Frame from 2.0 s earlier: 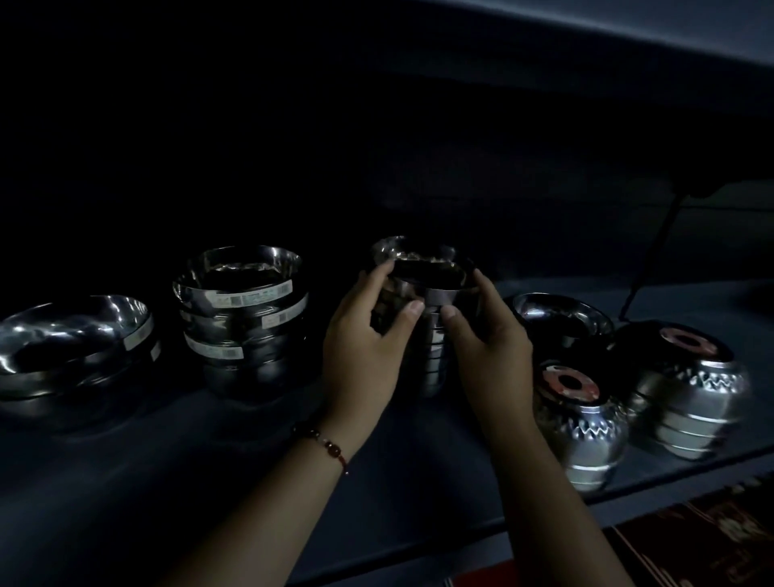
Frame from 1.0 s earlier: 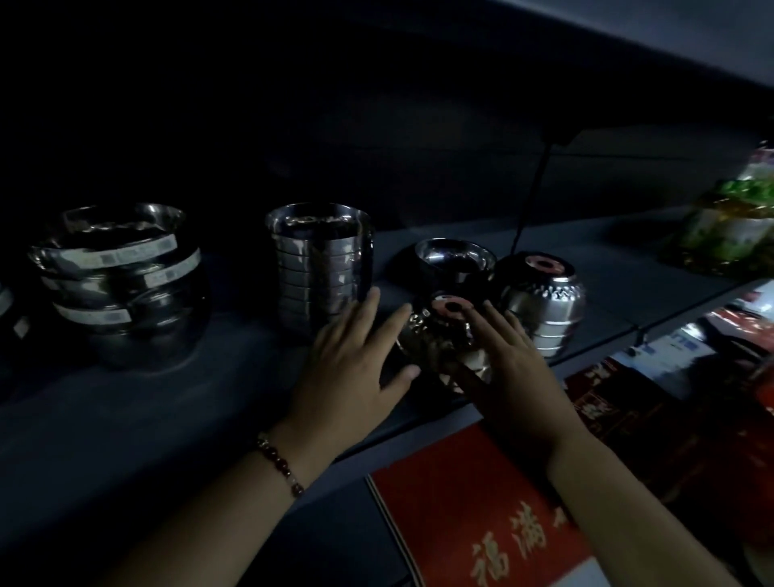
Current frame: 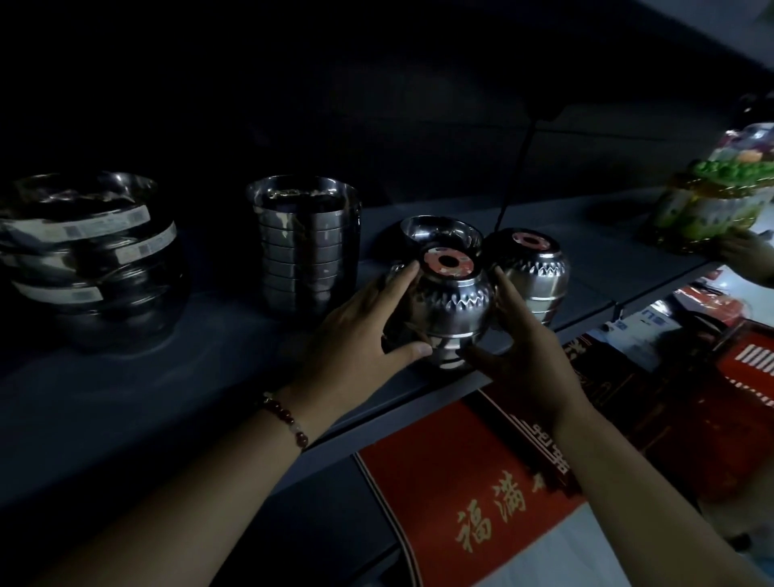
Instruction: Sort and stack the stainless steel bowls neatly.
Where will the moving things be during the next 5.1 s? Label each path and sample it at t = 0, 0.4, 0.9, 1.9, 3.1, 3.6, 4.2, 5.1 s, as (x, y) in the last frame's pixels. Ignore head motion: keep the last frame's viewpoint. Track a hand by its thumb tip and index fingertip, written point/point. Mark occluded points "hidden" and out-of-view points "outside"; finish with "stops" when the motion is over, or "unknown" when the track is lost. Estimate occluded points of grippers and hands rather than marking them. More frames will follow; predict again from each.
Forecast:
patterned steel bowl with red sticker: (449, 297) (453, 263) (402, 302) (315, 184) (284, 192) stops
patterned steel bowl with red sticker: (445, 355) (445, 355) (445, 355) (445, 355) (445, 355) (445, 355) (444, 326) (487, 304)
left hand: (430, 344)/(412, 255) (418, 349)/(399, 235) (384, 389)/(361, 288) (285, 231)/(232, 165) (281, 243)/(214, 186) (350, 327)/(338, 267) (443, 369)/(419, 282) (456, 390)/(454, 273)
right hand: (460, 354)/(497, 262) (497, 303)/(515, 253) (475, 281)/(450, 317) (326, 241)/(380, 153) (297, 246)/(343, 174) (367, 330)/(376, 254) (449, 367)/(481, 299) (537, 282)/(513, 310)

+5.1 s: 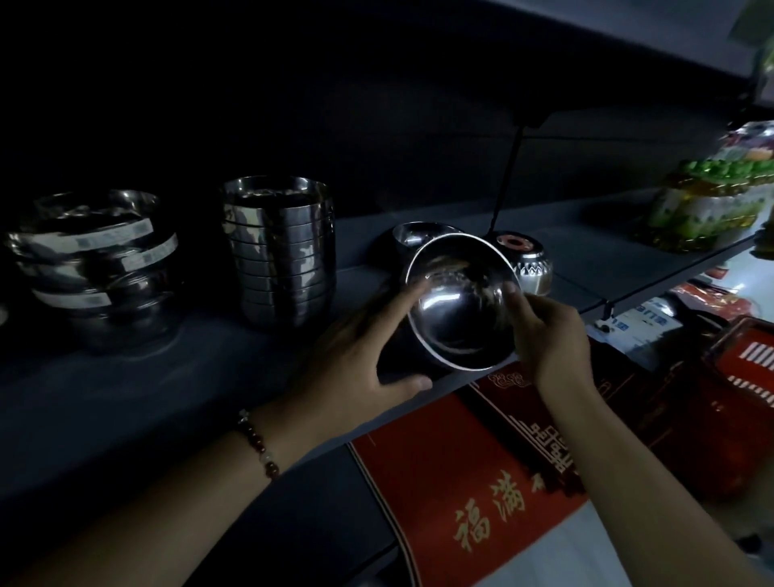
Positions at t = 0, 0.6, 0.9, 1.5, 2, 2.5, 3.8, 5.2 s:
patterned steel bowl with red sticker: (462, 301) (371, 284) (340, 247) (286, 157) (276, 189) (262, 186) stops
patterned steel bowl with red sticker: (521, 259) (521, 259) (521, 259) (521, 259) (521, 259) (521, 259) (519, 256) (436, 242)
left hand: (433, 382)/(424, 273) (356, 312)/(322, 247) (316, 283)/(292, 230) (248, 187)/(237, 166) (254, 214)/(225, 189) (349, 295)/(335, 256) (500, 291)/(486, 236) (439, 260)/(416, 237)
right hand: (509, 280)/(490, 308) (403, 305)/(425, 248) (359, 287)/(405, 208) (292, 195)/(310, 152) (287, 228)/(292, 191) (363, 302)/(377, 232) unknown

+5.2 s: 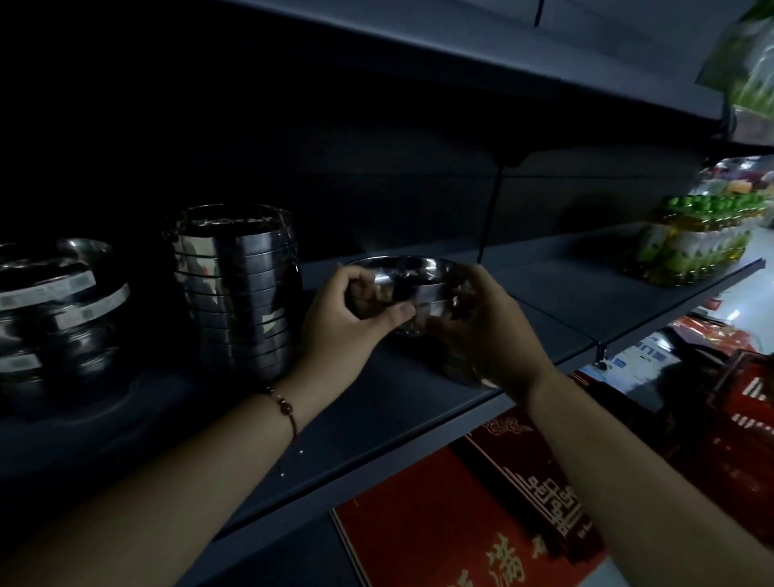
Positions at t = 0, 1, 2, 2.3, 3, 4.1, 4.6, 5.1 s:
patterned steel bowl with red sticker: (488, 344) (488, 344) (491, 327) (493, 321) (570, 322) (433, 254) (410, 268) (410, 268)
left hand: (410, 308)/(385, 284) (403, 295)/(395, 266) (488, 360)/(457, 292) (487, 363)/(462, 284) (500, 394)/(521, 300) (429, 275)/(402, 236) (403, 279)/(388, 253) (427, 333)/(425, 290)
right hand: (415, 321)/(435, 278) (437, 300)/(438, 266) (493, 366)/(523, 316) (502, 376)/(545, 311) (643, 304)/(609, 315) (446, 280)/(467, 249) (427, 286)/(433, 259) (449, 350)/(460, 298)

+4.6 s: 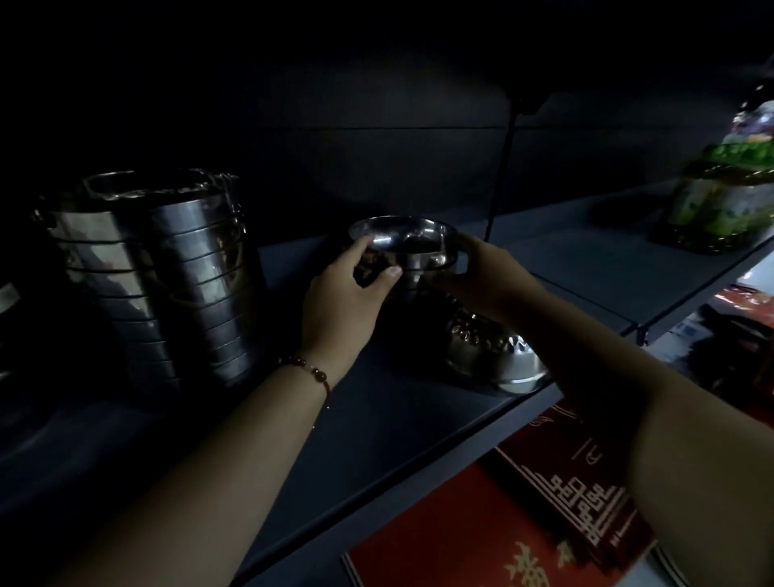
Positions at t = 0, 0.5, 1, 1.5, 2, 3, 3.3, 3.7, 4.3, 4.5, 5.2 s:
patterned steel bowl with red sticker: (496, 349) (496, 349) (523, 349) (522, 343) (633, 392) (471, 271) (437, 179) (406, 226) (404, 232) (404, 232) hidden
left hand: (397, 263)/(376, 230) (430, 334)/(425, 277) (507, 396)/(501, 305) (513, 383)/(492, 283) (549, 473)/(572, 343) (475, 292)/(400, 215) (431, 230)/(364, 171) (395, 255)/(361, 218) (341, 448)/(315, 341) outside/(30, 465) unknown
right hand: (428, 272)/(435, 236) (459, 356)/(472, 285) (508, 407)/(575, 335) (525, 406)/(572, 330) (702, 338)/(671, 352) (503, 296)/(540, 236) (460, 230)/(478, 178) (426, 252)/(435, 220) (373, 420)/(379, 315) (190, 580)/(211, 408) unknown

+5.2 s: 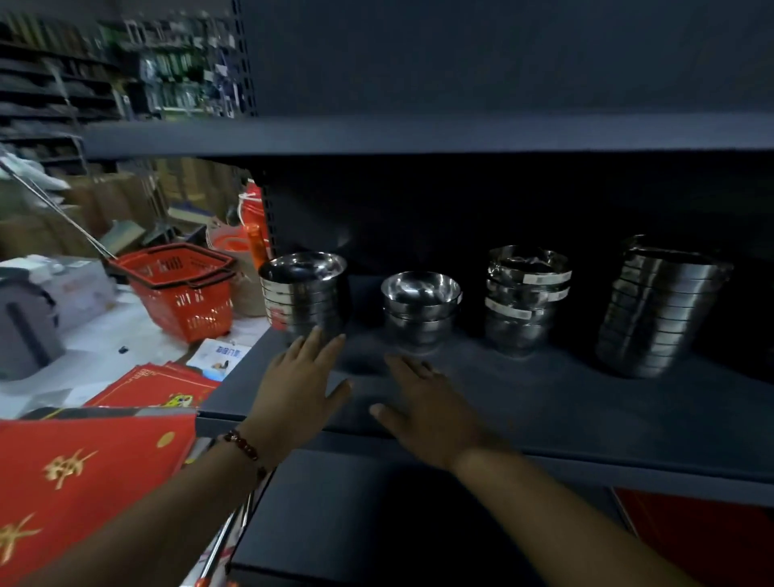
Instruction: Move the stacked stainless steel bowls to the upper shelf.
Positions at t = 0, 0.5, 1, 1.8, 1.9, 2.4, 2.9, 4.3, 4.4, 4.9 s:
stack of large steel bowls: (304, 294) (304, 294) (316, 298) (264, 297) (244, 272) (191, 268) (110, 10) (239, 55) stops
left hand: (354, 379)/(338, 328) (286, 319)/(275, 321) (307, 321)/(265, 282) (159, 372)/(139, 247) (69, 339)/(92, 198) outside outside (344, 374)/(338, 325) (370, 387)/(359, 344) (401, 350)/(380, 313)
right hand: (366, 402)/(386, 349) (318, 327)/(346, 304) (322, 276)/(318, 288) (218, 345)/(279, 289) (180, 313)/(257, 266) (104, 325)/(177, 252) outside (389, 370)/(387, 295) (405, 388)/(407, 322) (425, 350)/(439, 325)

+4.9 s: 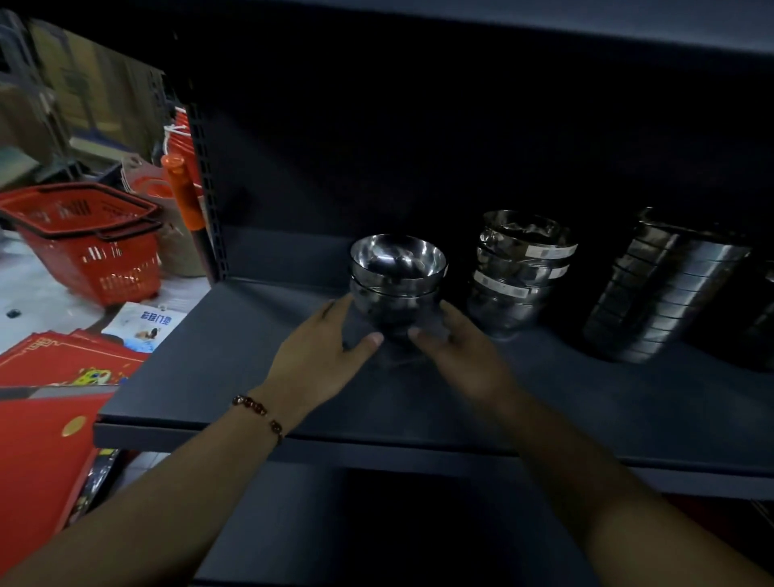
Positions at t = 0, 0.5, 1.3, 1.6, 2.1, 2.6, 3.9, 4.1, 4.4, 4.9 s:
short stack of wide steel bowls: (397, 281) (395, 276) (386, 339) (378, 342) hidden outside hidden hidden hidden hidden
left hand: (380, 333)/(353, 285) (392, 303)/(372, 262) (352, 401)/(328, 308) unknown
right hand: (411, 334)/(425, 302) (424, 262)/(408, 274) (398, 422)/(435, 305) unknown

